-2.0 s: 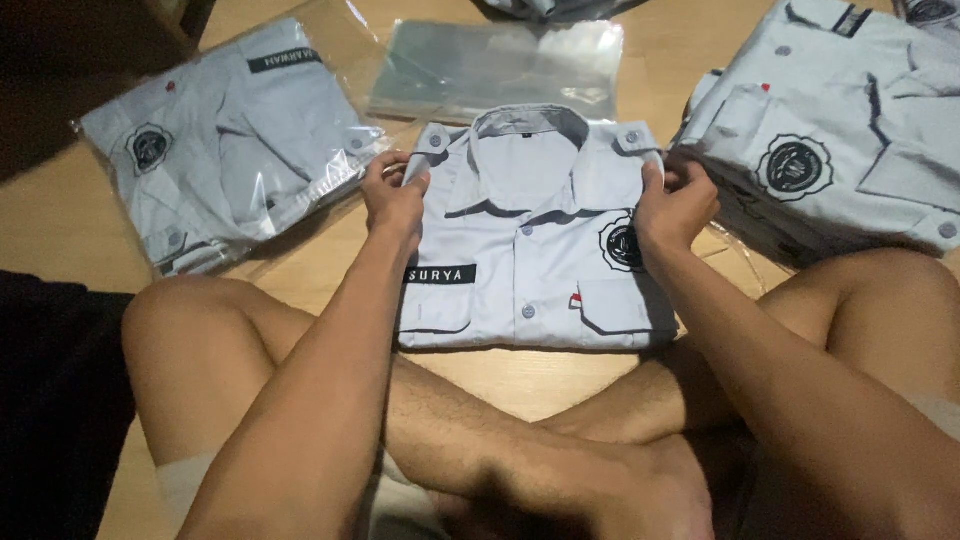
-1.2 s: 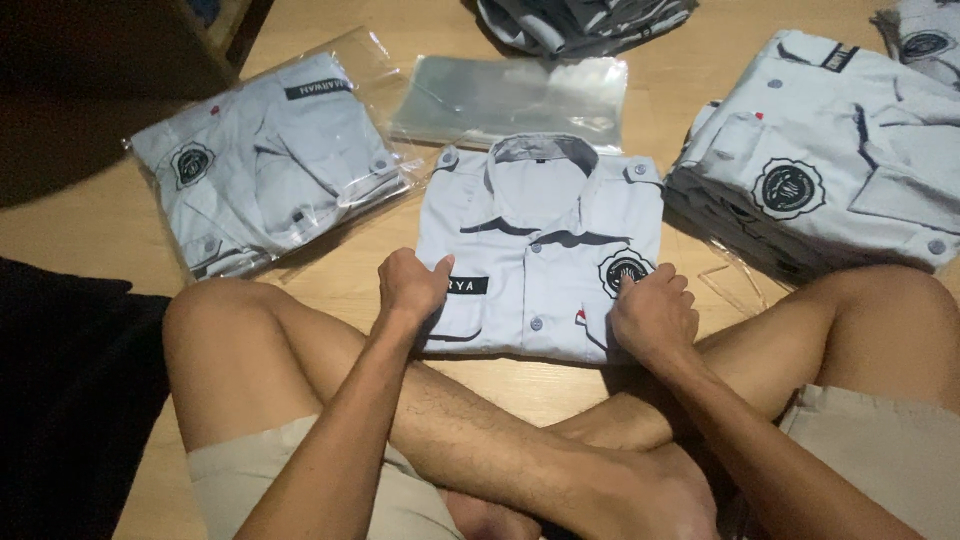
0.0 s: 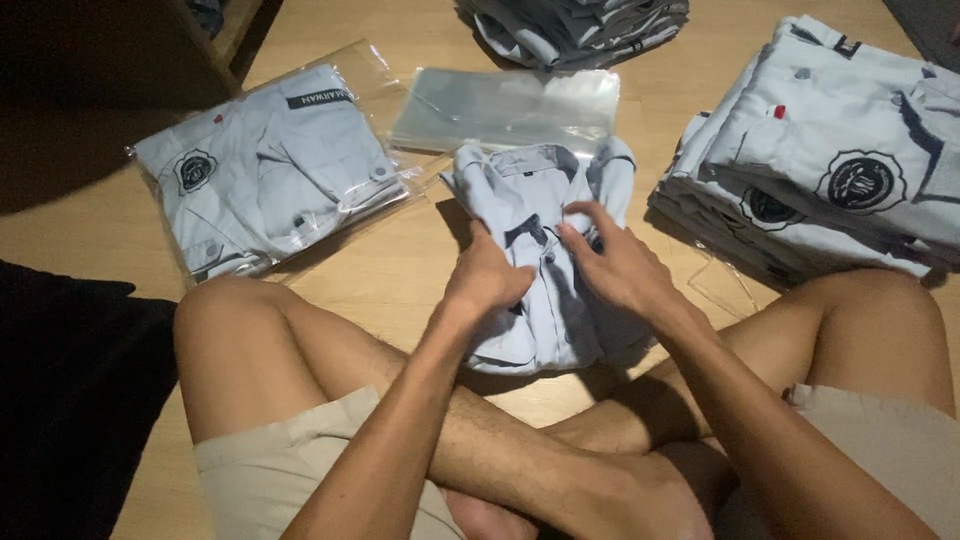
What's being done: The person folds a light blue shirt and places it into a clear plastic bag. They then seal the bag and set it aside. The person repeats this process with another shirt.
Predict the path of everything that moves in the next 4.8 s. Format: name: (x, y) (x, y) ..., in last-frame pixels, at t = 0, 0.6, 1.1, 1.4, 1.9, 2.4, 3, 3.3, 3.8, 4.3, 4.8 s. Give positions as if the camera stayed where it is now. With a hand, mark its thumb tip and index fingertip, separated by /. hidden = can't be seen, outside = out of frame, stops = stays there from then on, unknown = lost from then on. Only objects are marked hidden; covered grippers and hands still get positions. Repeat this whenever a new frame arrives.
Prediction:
light blue shirt with SURYA name tag: (546, 261) (554, 255) (572, 256) (590, 252) (580, 213) (569, 258) (584, 233) (579, 249) (565, 221) (564, 235) (558, 220)
clear plastic bag: (312, 162) (312, 162) (311, 161) (343, 198) (392, 228) (406, 223) (417, 215) (439, 220) (535, 205) (541, 226) (535, 211)
left hand: (531, 271)/(475, 226) (468, 253)/(509, 243) (402, 197)/(405, 198) (425, 187)/(431, 176) (459, 198)/(470, 205) (462, 136)/(464, 127) (474, 154)/(485, 138) (510, 140)/(520, 127) (689, 241)/(697, 234) (423, 219)/(443, 242) (491, 212)/(532, 248)
right hand: (560, 220)/(566, 208) (520, 269)/(555, 218) (577, 257)/(586, 235) (602, 261)/(607, 238) (622, 243)/(611, 199) (611, 277)/(570, 242) (617, 254)/(596, 210) (598, 272)/(582, 223) (584, 242)/(589, 226) (563, 217)/(565, 207) (553, 185)/(562, 186)

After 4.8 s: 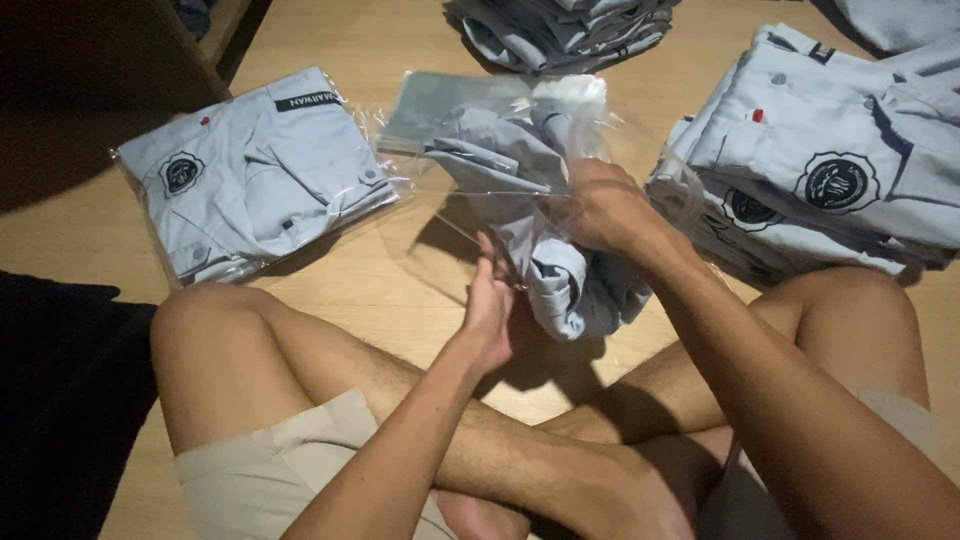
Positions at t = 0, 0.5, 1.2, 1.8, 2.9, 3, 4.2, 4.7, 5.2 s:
light blue shirt with SURYA name tag: (547, 222) (556, 242) (561, 226) (562, 209) (534, 249) (535, 253) (536, 260) (537, 264) (529, 266)
clear plastic bag: (525, 213) (518, 236) (531, 234) (546, 225) (542, 256) (543, 258) (539, 268) stops
left hand: (481, 214)/(522, 250) (630, 253)/(566, 129) (577, 274)/(637, 165) (689, 311)/(748, 291) (418, 211)/(437, 235) (424, 205)/(435, 226) (473, 218)/(429, 219) (461, 229)/(413, 229) (461, 222)/(418, 217)
right hand: (542, 188)/(551, 189) (538, 226)/(556, 205) (553, 224)/(563, 177) (561, 211)/(569, 179) (514, 189)/(561, 175) (540, 191)/(564, 177) (505, 234)/(516, 196) (502, 234)/(503, 213) (511, 205)/(541, 171)

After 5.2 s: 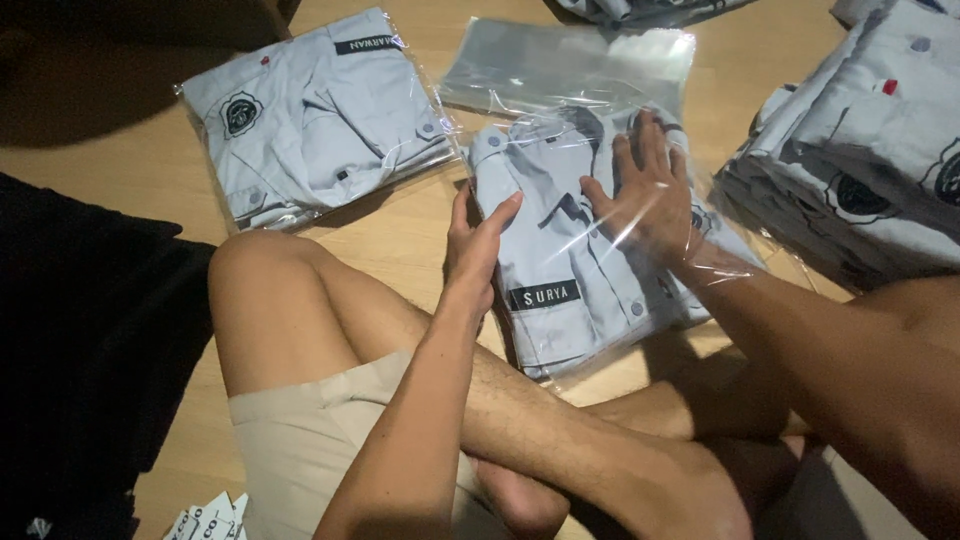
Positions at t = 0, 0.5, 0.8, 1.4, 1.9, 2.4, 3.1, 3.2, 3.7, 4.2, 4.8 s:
light blue shirt with SURYA name tag: (593, 240) (602, 238) (603, 234) (594, 215) (580, 238) (583, 229) (591, 197) (586, 213) (590, 233) (585, 147) (584, 172)
clear plastic bag: (597, 245) (605, 243) (606, 239) (598, 225) (580, 247) (583, 237) (591, 203) (585, 223) (590, 242) (584, 157) (583, 183)
left hand: (528, 185)/(477, 177) (515, 189)/(477, 177) (519, 185)/(481, 171) (509, 193)/(486, 178) (495, 200)/(494, 188) (503, 188)/(493, 181) (494, 151)/(478, 144) (479, 156)/(449, 156) (499, 269)/(465, 257) (496, 198)/(462, 174) (481, 271)/(463, 251)
right hand: (580, 172)/(615, 136) (617, 223)/(654, 191) (605, 227)/(639, 186) (546, 266)/(560, 206) (757, 198)/(744, 244) (669, 140)/(682, 158) (685, 122)/(718, 129) (698, 146)/(725, 151) (698, 298)/(682, 267) (664, 196)/(715, 199) (680, 283)/(685, 271)

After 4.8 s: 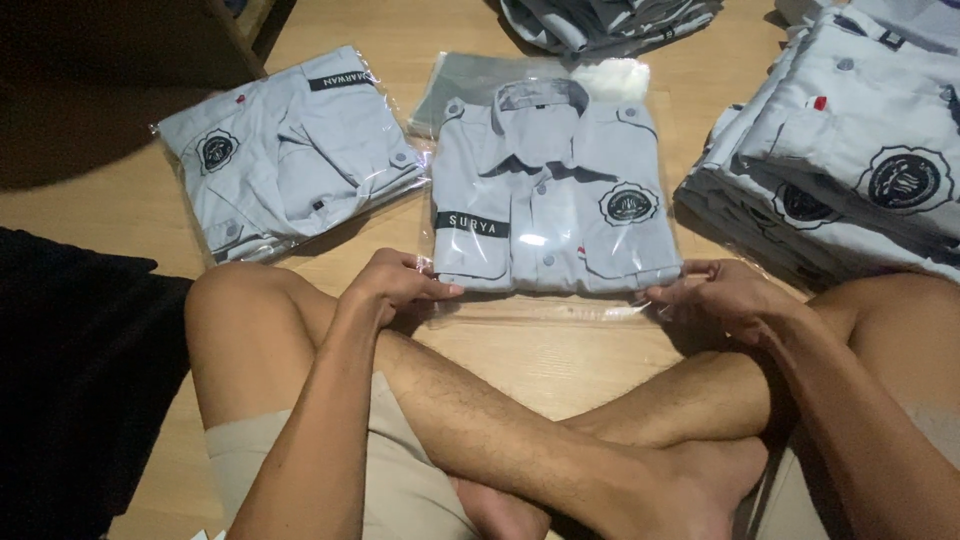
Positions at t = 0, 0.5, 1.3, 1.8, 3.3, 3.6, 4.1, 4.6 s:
light blue shirt with SURYA name tag: (547, 192) (546, 155) (548, 179) (554, 181) (550, 189) (547, 187) (548, 183) (557, 187)
clear plastic bag: (547, 202) (546, 171) (548, 195) (557, 191) (554, 199) (551, 197) (553, 198) (559, 202)
left hand: (455, 291)/(437, 273) (462, 261)/(453, 253) (497, 261)/(451, 194) (547, 265)/(544, 265) (594, 271)/(615, 257) (597, 274)/(611, 258) (469, 210)/(466, 201) (487, 259)/(477, 262)
right hand: (645, 293)/(649, 281) (628, 269)/(636, 261) (662, 250)/(681, 256) (703, 237)/(690, 254) (512, 185)/(525, 145) (506, 193)/(516, 150) (573, 326)/(542, 259) (586, 235)/(602, 197)

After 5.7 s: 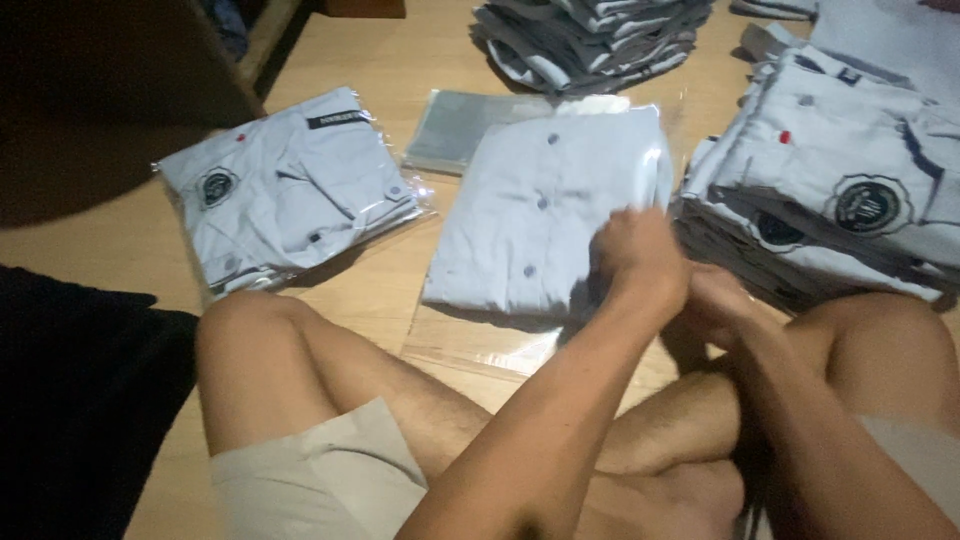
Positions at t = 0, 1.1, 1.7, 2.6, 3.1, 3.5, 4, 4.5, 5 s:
light blue shirt with SURYA name tag: (547, 214) (530, 253) (537, 253) (544, 258) (541, 258) (542, 257) (534, 211) stops
clear plastic bag: (543, 229) (530, 271) (539, 271) (544, 273) (542, 275) (542, 271) (534, 228) (536, 217) (534, 228)
left hand: (668, 244)/(642, 231) (461, 272)/(422, 255) (529, 191)/(517, 156) (532, 192)/(518, 170) (466, 346)/(435, 337) (462, 333)/(441, 298) (456, 280)/(430, 269) (456, 289)/(432, 277) (447, 311)/(424, 294)
right hand: (659, 294)/(648, 279) (613, 313)/(647, 258) (553, 208)/(562, 205) (538, 189)/(555, 165) (659, 346)/(683, 343) (655, 344)/(670, 315) (622, 300)/(640, 279) (632, 290)/(640, 278) (658, 303)/(684, 260)

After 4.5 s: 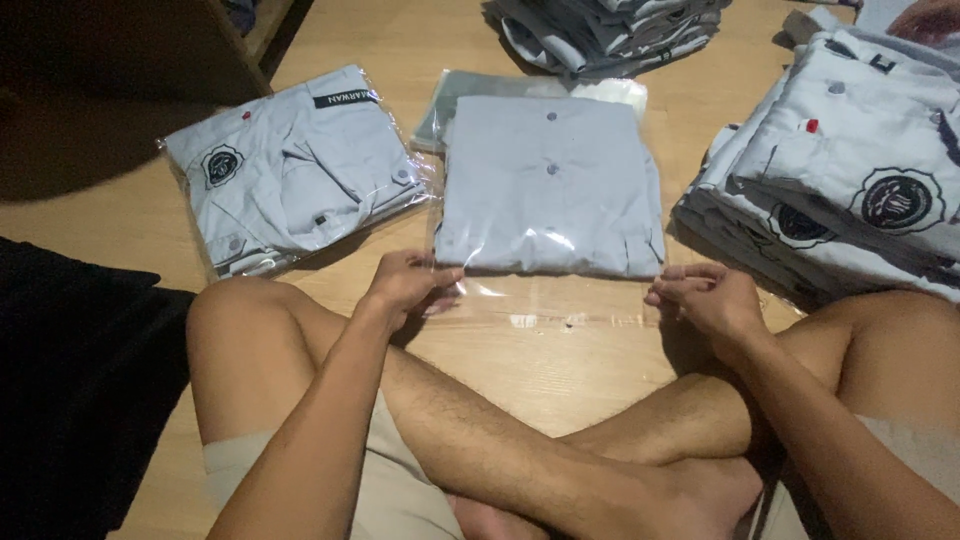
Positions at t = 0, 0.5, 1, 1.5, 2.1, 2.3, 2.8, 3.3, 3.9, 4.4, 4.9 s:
thin adhesive backing strip: hidden (553, 330) (568, 330) (566, 328) (565, 329) (569, 329) (566, 330) (559, 328) (681, 304) (676, 307) (736, 286)
left hand: (467, 276)/(443, 263) (457, 298)/(434, 280) (444, 310)/(444, 280) (440, 297)/(439, 277) (443, 294)/(441, 277) (434, 299)/(436, 275) (440, 307)/(432, 267) (422, 311)/(411, 272) (423, 321)/(405, 273) (420, 309)/(407, 269) (418, 310)/(405, 272)
right hand: (646, 284)/(654, 272) (673, 298)/(701, 254) (452, 322)/(447, 314) (446, 319)/(443, 315) (448, 323)/(444, 317) (449, 325)/(449, 324) (445, 326)/(445, 325) (555, 312)/(547, 308) (712, 267)/(698, 288) (663, 288)/(681, 288) (750, 288)/(763, 292)

